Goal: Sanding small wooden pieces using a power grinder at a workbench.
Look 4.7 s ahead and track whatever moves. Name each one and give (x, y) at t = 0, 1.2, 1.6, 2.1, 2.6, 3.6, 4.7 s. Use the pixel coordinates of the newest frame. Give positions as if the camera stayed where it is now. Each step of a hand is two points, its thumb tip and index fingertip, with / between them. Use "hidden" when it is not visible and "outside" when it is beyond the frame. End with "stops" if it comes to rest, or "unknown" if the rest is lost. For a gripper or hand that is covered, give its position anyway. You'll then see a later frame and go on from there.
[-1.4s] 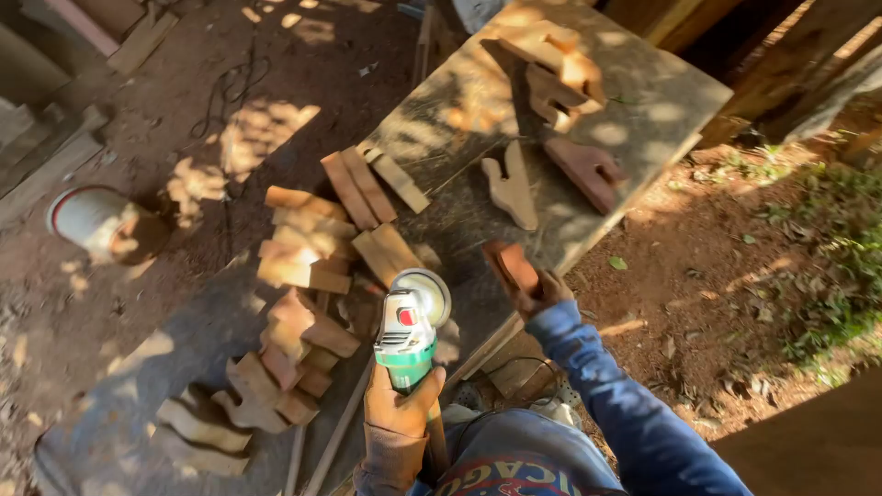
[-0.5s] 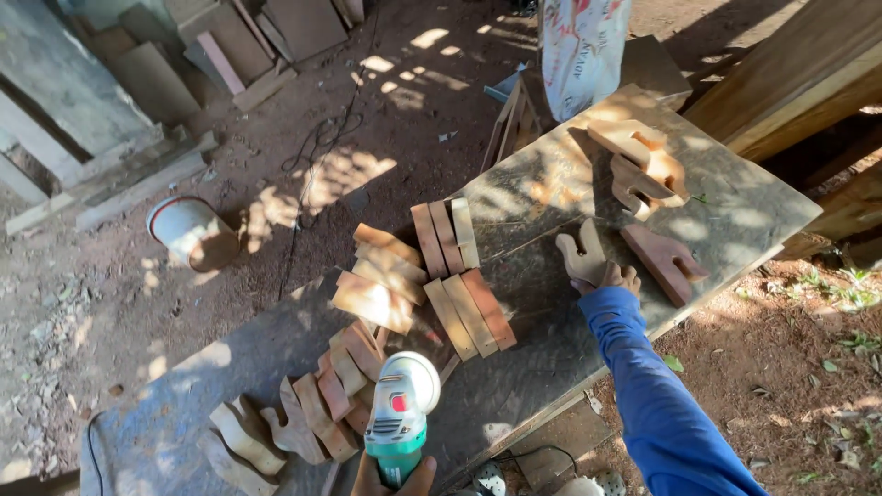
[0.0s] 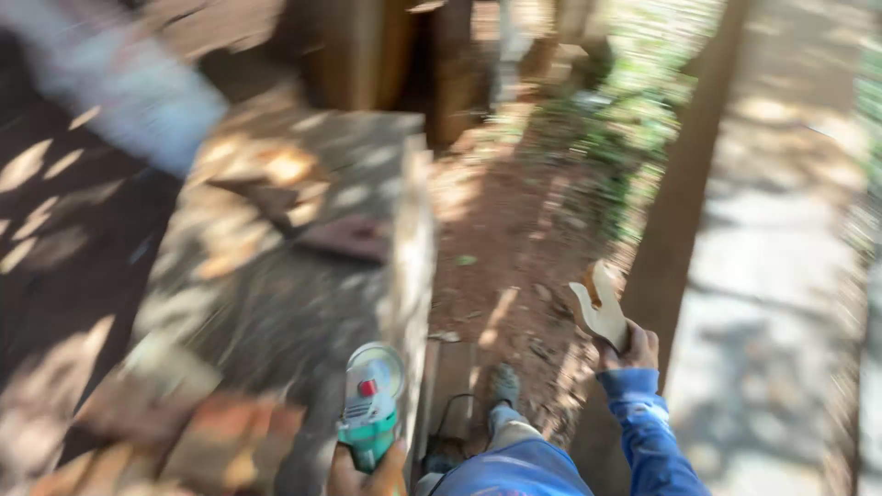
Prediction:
green and silver angle grinder: (368, 417) (693, 349) (700, 368) (715, 395) (729, 396) (726, 339) (739, 365)
pale forked wooden piece: (602, 310) (870, 422) outside (839, 385) outside outside outside
left hand: (396, 455)/(375, 434) (703, 390)/(665, 349) (707, 410)/(669, 362) (715, 428)/(685, 388) (727, 428)/(698, 390) (735, 382)/(698, 344) (738, 400)/(715, 372)
right hand: (600, 343)/(621, 321) (690, 401)/(707, 394) (689, 400)/(701, 392) (679, 399)/(682, 390) (702, 408)/(702, 398) (704, 413)/(716, 406) (721, 417)/(740, 414)

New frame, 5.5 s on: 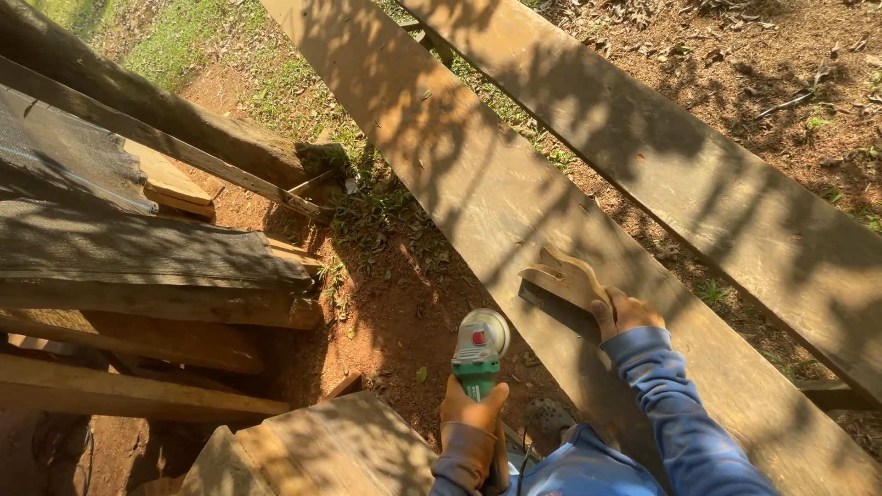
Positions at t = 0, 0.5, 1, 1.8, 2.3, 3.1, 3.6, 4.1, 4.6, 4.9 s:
green and silver angle grinder: (477, 364) (520, 324) (530, 318) (563, 329) (531, 309) (566, 324) (528, 314) (521, 310) (560, 317) (575, 326)
pale forked wooden piece: (568, 282) (564, 307) (569, 310) (534, 294) (563, 305) (536, 297) (564, 305) (560, 301) (536, 292) (543, 294)
left hand: (501, 390)/(480, 374) (545, 353)/(521, 340) (553, 345)/(528, 334) (582, 361)/(546, 346) (567, 336)/(527, 330) (585, 355)/(552, 344) (553, 340)/(524, 334) (554, 332)/(513, 327) (586, 347)/(546, 338) (592, 357)/(555, 346)
right hand: (593, 299)/(605, 292) (586, 336)/(590, 300) (586, 334)/(585, 296) (583, 328)/(578, 290) (581, 329)/(575, 297) (588, 332)/(585, 300) (587, 333)/(584, 294) (585, 330)/(582, 295) (589, 327)/(588, 296) (592, 326)/(588, 289)

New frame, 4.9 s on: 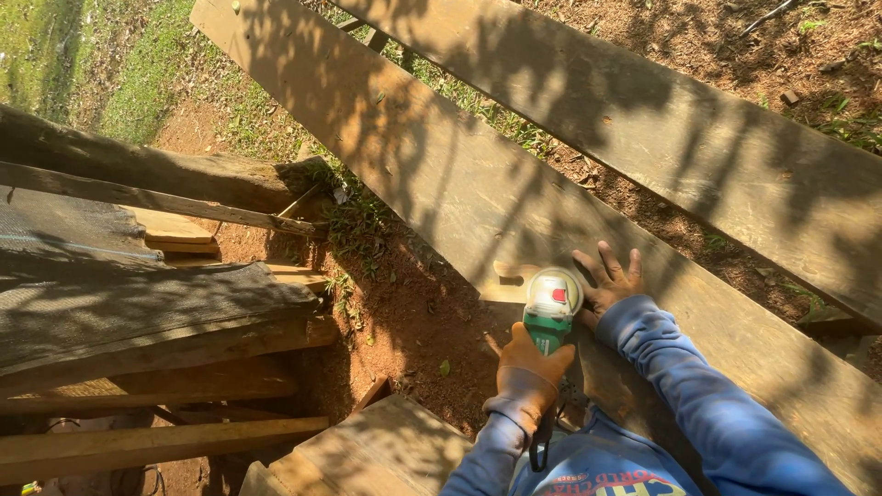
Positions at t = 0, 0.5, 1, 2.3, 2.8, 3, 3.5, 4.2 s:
green and silver angle grinder: (550, 317) (463, 375) (452, 382) (478, 327) (497, 345) (495, 339) (484, 331) (500, 341)
pale forked wooden piece: (520, 285) (533, 291) (534, 306) (538, 308) (553, 310) (550, 310) (540, 308) (556, 313)
left hand: (570, 347)/(533, 340) (492, 399)/(479, 384) (476, 413)/(461, 389) (496, 356)/(471, 348) (523, 383)/(495, 367) (520, 372)/(492, 359) (507, 364)/(480, 352) (530, 374)/(502, 358)
right hand: (571, 312)/(564, 275) (549, 303)/(567, 257) (566, 334)/(553, 306) (560, 337)/(554, 300) (566, 334)/(555, 302) stops

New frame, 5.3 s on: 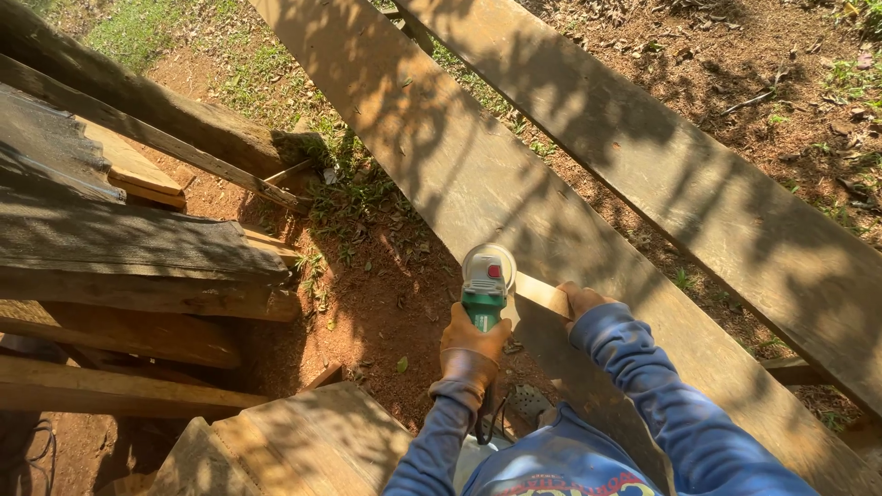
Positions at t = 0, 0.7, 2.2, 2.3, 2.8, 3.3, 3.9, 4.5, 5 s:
green and silver angle grinder: (485, 292) (503, 304) (494, 297) (498, 299) (498, 298) (494, 298) (488, 296) (484, 298) (478, 297)
left hand: (509, 320)/(477, 315) (524, 334)/(494, 325) (515, 326)/(485, 321) (524, 331)/(494, 324) (513, 332)/(486, 320) (516, 329)/(483, 320) (517, 323)/(486, 318) (509, 321)/(491, 319) (508, 322)/(476, 319)

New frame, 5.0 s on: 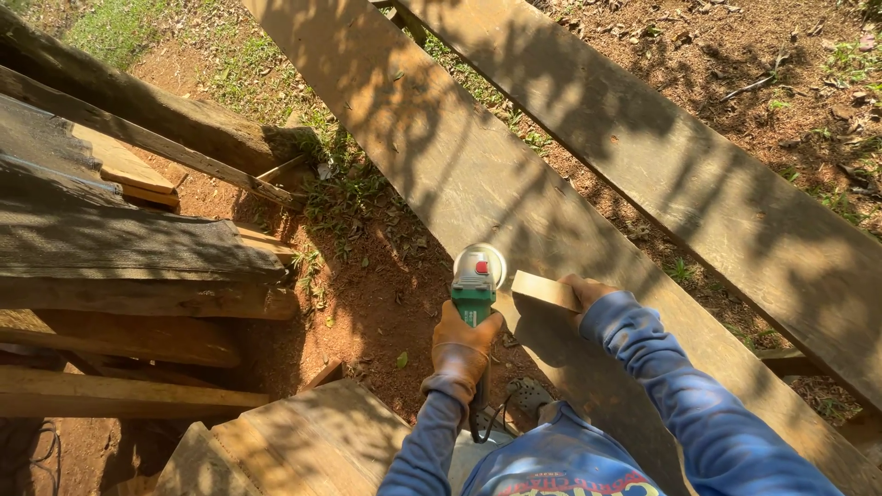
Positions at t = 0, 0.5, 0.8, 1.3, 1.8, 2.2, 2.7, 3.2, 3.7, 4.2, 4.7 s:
green and silver angle grinder: (474, 291) (483, 289) (480, 292) (477, 296) (471, 303) (494, 305) (480, 297) (472, 294) (460, 295) (470, 284) (462, 280)
pale forked wooden piece: (544, 291) (544, 290) (551, 290) (549, 290) (553, 286) (562, 281) (560, 271) (556, 259) (555, 244) (525, 248) (518, 250)
left hand: (504, 316)/(473, 312) (508, 316)/(477, 311) (509, 310)/(484, 306) (493, 310)/(482, 315) (495, 328)/(461, 319) (509, 339)/(486, 329) (498, 325)/(476, 320) (489, 317)/(469, 317) (483, 315)/(464, 316) (487, 312)/(465, 307) (483, 304)/(463, 303)
right hand: (569, 313)/(562, 289) (573, 314)/(561, 287) (570, 313)/(561, 284) (569, 313)/(562, 286) (573, 302)/(579, 273) (580, 302)/(583, 269) (572, 289)/(572, 264) (581, 285)/(564, 243) (572, 270)/(573, 245) (534, 288)/(554, 269) (528, 288)/(546, 269)

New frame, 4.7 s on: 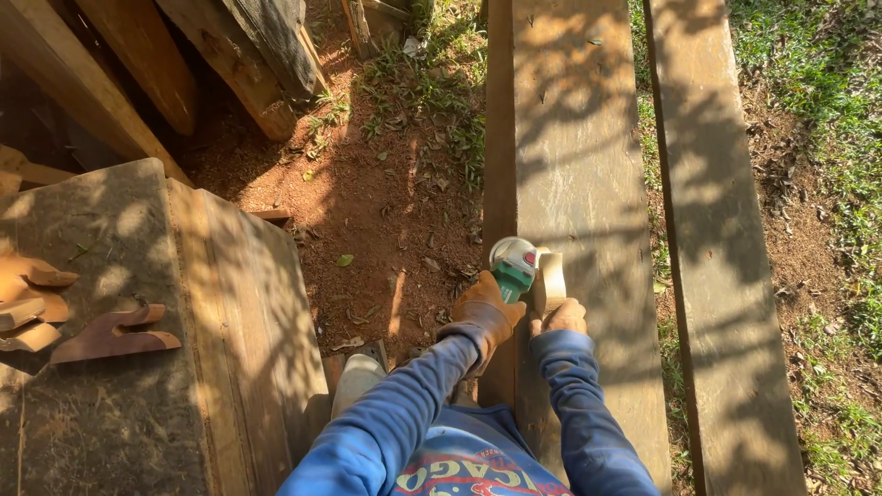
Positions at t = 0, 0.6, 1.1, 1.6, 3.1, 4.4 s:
green and silver angle grinder: (513, 273) (514, 271) (502, 262) (502, 270) (514, 307) (499, 314)
pale forked wooden piece: (551, 281) (540, 273) (542, 279) (540, 288) (569, 303) (569, 339)
left hand: (519, 307)/(493, 292) (525, 303)/(498, 292) (518, 292)/(485, 279) (518, 298)/(489, 291) (514, 341)/(492, 321) (507, 348)/(481, 330)
right hand: (535, 317)/(562, 313) (528, 302)/(543, 310) (519, 317)/(547, 312) (549, 332)/(565, 315) (584, 287)/(572, 274) (585, 353)/(554, 357)

